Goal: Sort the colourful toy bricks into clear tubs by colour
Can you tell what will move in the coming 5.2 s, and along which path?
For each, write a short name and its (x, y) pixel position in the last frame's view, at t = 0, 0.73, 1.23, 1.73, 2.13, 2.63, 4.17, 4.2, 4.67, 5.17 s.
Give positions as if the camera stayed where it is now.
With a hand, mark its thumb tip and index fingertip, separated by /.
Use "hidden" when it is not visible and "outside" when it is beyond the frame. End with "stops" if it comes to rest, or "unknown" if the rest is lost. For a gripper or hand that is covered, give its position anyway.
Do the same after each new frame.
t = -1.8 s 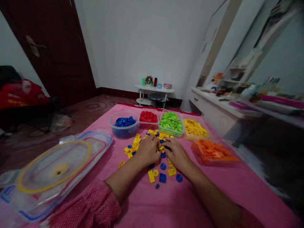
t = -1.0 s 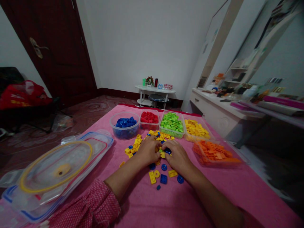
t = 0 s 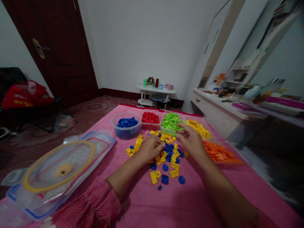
tiny blue brick: (160, 187) (160, 187) (160, 187) (160, 187) (160, 187) (167, 178) (142, 117) (142, 117) hidden hidden
left hand: (165, 145)/(162, 149) (160, 143)/(160, 146) (161, 146)/(161, 149) (161, 147)/(161, 148) (159, 146)/(161, 142) (161, 147)/(161, 148) (146, 111)/(148, 114) (143, 109)/(145, 111) (135, 137)/(137, 140) (132, 149)/(134, 148)
right hand: (178, 136)/(175, 126) (161, 162)/(154, 164) (164, 181)/(158, 178) unknown

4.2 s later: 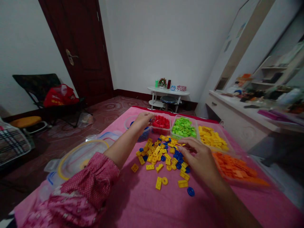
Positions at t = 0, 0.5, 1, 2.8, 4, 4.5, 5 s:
left hand: (154, 115)/(156, 116) (146, 141)/(147, 144) (143, 152)/(144, 151) (168, 129)/(170, 131) (167, 151)/(171, 148) (165, 155)/(169, 151) (162, 152)/(165, 151)
right hand: (181, 146)/(178, 146) (167, 161)/(161, 159) (165, 164)/(158, 157) (179, 148)/(178, 145) (176, 159)/(170, 152) (192, 169)/(187, 164) (186, 157)/(181, 149)

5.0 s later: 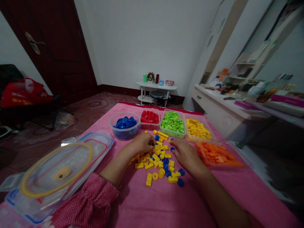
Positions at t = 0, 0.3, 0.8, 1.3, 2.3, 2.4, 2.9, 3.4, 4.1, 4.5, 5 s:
round blue brick: (172, 149) (173, 148) (172, 148) (172, 149) (159, 142) (153, 131) hidden hidden hidden hidden hidden
left hand: (152, 148)/(155, 146) (152, 145)/(157, 139) (154, 147)/(156, 142) (155, 146)/(156, 143) (166, 133)/(168, 135) (159, 126)/(161, 126) (150, 126)/(155, 124) (156, 149)/(158, 150) (150, 135)/(150, 139) (142, 149)/(142, 142) (149, 126)/(154, 130)
right hand: (175, 150)/(170, 143) (174, 150)/(169, 146) (172, 151)/(169, 146) (171, 151)/(169, 147) (168, 143)/(162, 140) (169, 141)/(164, 141) (163, 154)/(157, 144) (164, 156)/(163, 155) (160, 156)/(153, 154) (166, 148)/(162, 142) (169, 147)/(166, 143)

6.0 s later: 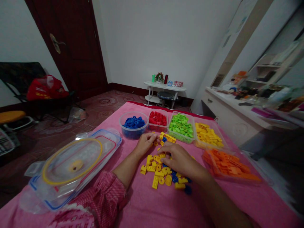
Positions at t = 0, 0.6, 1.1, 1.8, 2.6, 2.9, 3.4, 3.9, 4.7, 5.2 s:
yellow brick: (167, 155) (184, 140) hidden hidden hidden hidden hidden hidden hidden hidden
round yellow brick: (192, 159) (192, 159) (192, 159) hidden hidden (188, 149) (188, 151) (197, 136) hidden hidden
left hand: (157, 134)/(160, 139) (158, 135)/(160, 141) (150, 131)/(151, 137) (150, 132)/(153, 138) (154, 133)/(155, 139) stops
right hand: (164, 159)/(157, 156) (183, 143)/(180, 142) (173, 138)/(171, 135) (159, 136)/(159, 136) (193, 155)/(188, 154) (193, 154)/(188, 153) (189, 153)/(188, 153) (194, 139)/(191, 135) (183, 156)/(176, 151) (178, 157)/(171, 154)

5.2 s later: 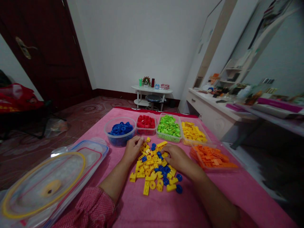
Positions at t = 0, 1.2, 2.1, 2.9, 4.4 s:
round blue brick: hidden (168, 147) (162, 154) (170, 141) hidden
left hand: (144, 138)/(144, 145) (144, 139)/(145, 144) (151, 151)/(156, 149) unknown
right hand: (168, 158)/(161, 155) (171, 148)/(168, 148) (165, 156)/(158, 154) (165, 145)/(164, 144) (162, 164)/(161, 158)

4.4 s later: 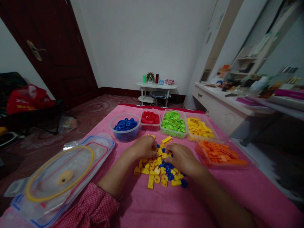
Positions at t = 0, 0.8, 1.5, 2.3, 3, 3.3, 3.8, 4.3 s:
flat yellow brick: (166, 155) (189, 127) hidden hidden hidden hidden hidden hidden
bunch of yellow bricks: hidden hidden hidden hidden (155, 150) (154, 149) (180, 124) hidden
left hand: (156, 154)/(156, 152) (158, 136)/(159, 137) (153, 141)/(153, 136) (154, 140)/(155, 138) (144, 128)/(156, 130) (143, 127)/(155, 130) (143, 128)/(152, 131) (148, 131)/(151, 130)
right hand: (166, 159)/(166, 153) (184, 130)/(184, 128) (171, 143)/(165, 139) (181, 153)/(173, 145) (157, 154)/(151, 148) (156, 152)/(151, 147) (181, 128)/(176, 123) (166, 133)/(163, 127)

